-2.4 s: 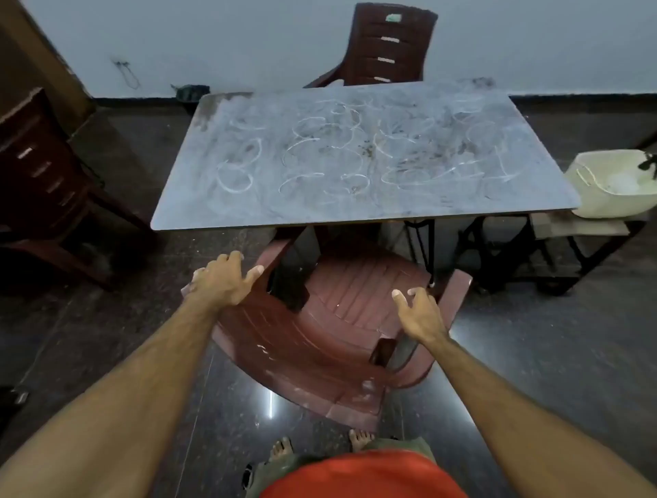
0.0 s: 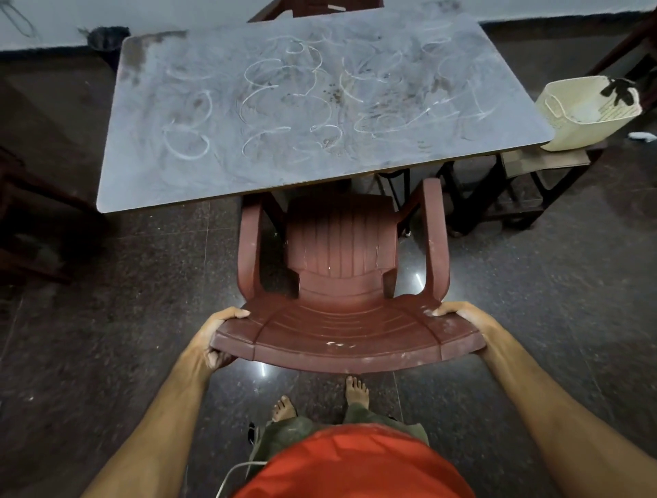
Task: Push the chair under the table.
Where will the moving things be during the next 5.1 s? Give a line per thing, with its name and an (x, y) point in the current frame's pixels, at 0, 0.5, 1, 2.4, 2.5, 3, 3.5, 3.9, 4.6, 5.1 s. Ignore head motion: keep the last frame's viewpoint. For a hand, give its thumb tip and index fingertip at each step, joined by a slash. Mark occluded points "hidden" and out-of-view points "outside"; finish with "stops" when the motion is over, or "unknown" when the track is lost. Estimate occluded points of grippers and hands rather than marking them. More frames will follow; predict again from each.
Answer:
maroon plastic armchair: (344, 293) (347, 269) (348, 266) (347, 265) (347, 265) (345, 263) (345, 265) (346, 262) (335, 257) (335, 257)
right hand: (430, 317)/(424, 317) (441, 273)/(430, 277) (447, 264)/(435, 268) (453, 255)/(441, 259) (452, 255)/(442, 261) (449, 250)/(438, 255) (452, 245)/(442, 253) (450, 242)/(444, 249) (385, 207)/(398, 195) (166, 195)/(185, 151)

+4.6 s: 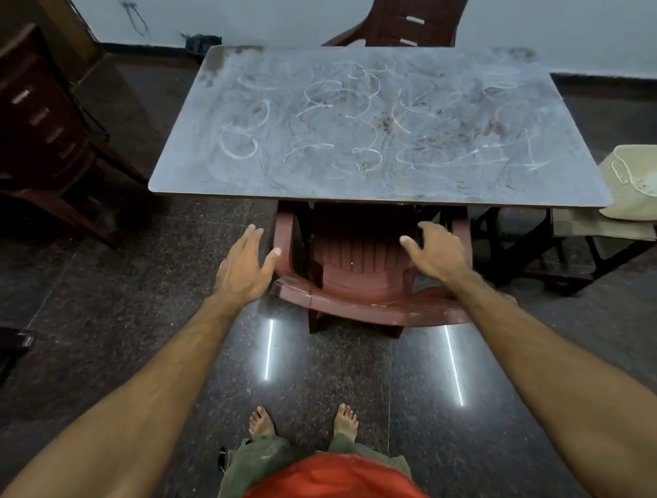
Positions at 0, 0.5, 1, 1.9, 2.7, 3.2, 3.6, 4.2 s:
left hand: (276, 250)/(258, 228) (142, 200)/(104, 162) (5, 152)/outside (10, 33)/outside outside outside outside outside
right hand: (403, 238)/(421, 230) (198, 186)/(225, 150) (60, 132)/(92, 94) (51, 28)/(78, 4) outside outside outside outside

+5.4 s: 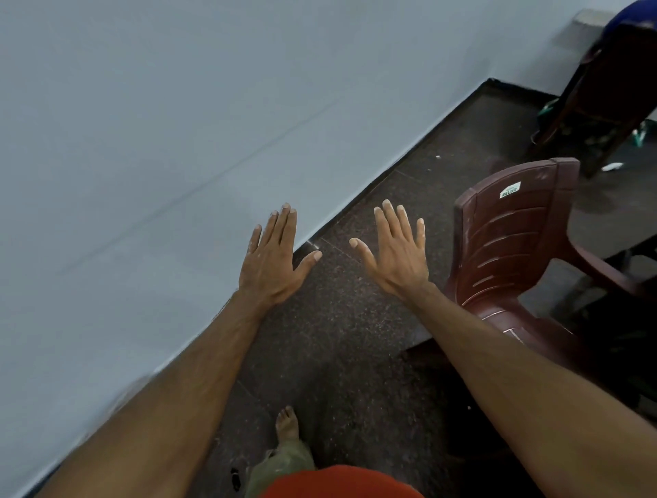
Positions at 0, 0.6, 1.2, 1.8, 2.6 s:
left hand: (316, 250)/(289, 209) (344, 159)/(341, 127) (401, 134)/(404, 110) (469, 132)/(481, 111) (513, 141)/(545, 130)
right hand: (355, 238)/(381, 208) (385, 169)/(419, 156) (435, 141)/(468, 137) (490, 154)/(526, 162) (514, 189)/(532, 219)

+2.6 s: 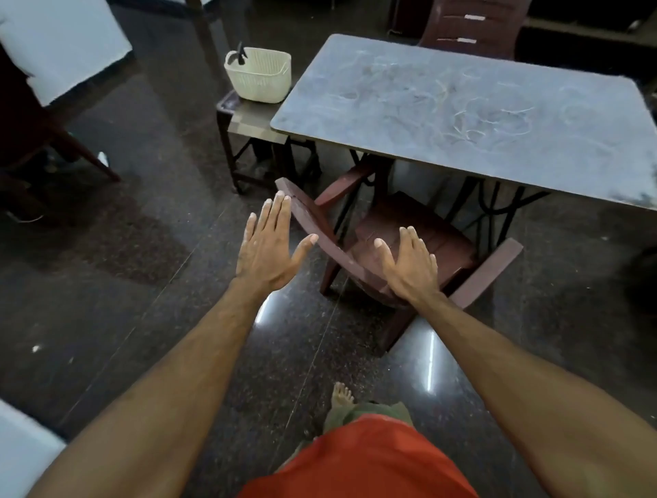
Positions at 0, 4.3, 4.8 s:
maroon plastic armchair with sticker: (395, 252) (436, 237) (432, 232)
left hand: (312, 236)/(283, 198) (378, 204)/(382, 217) (377, 211)/(380, 211)
right hand: (378, 242)/(403, 229) (520, 254)/(509, 263) (530, 263)/(535, 262)

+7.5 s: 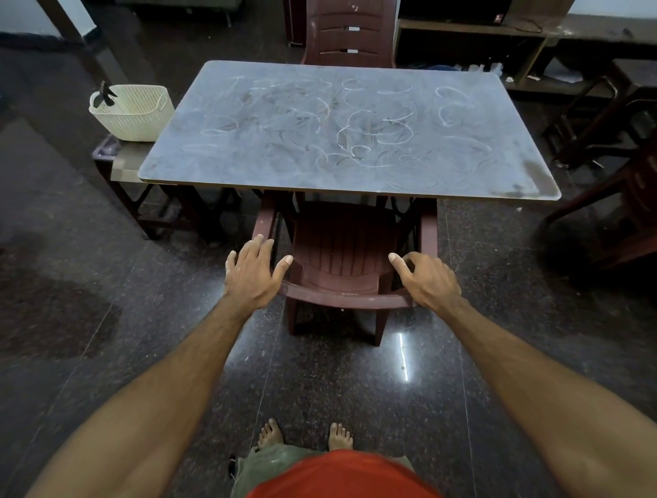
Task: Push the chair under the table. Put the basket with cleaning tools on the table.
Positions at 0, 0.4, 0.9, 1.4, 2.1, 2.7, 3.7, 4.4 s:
left hand: (287, 257)/(269, 242) (280, 255)/(257, 231) (176, 241)/(153, 219) (69, 219)/(54, 198) (29, 147)/(11, 137) (12, 114)/outside (51, 76)/(41, 68) (98, 96)/(96, 99)
right hand: (393, 253)/(406, 265) (343, 252)/(359, 238) (224, 228)/(244, 204) (131, 205)/(160, 184) (82, 145)/(108, 133) (58, 110)/(82, 101) (90, 68)/(112, 77) (154, 91)/(170, 94)

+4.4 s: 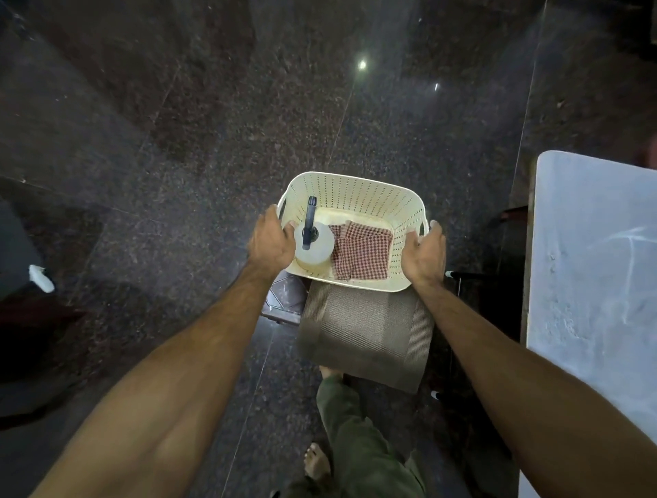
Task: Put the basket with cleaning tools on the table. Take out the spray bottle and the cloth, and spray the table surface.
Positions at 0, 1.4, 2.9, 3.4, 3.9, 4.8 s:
cream plastic basket: (352, 231) (445, 439) outside outside outside outside
white spray bottle with black nozzle: (313, 238) (313, 238) (313, 238) (313, 238) (564, 243) (530, 348)
left hand: (290, 222)/(276, 215) (323, 401)/(335, 415) outside outside outside outside
right hand: (412, 228)/(435, 222) (624, 454)/(599, 471) outside outside outside outside

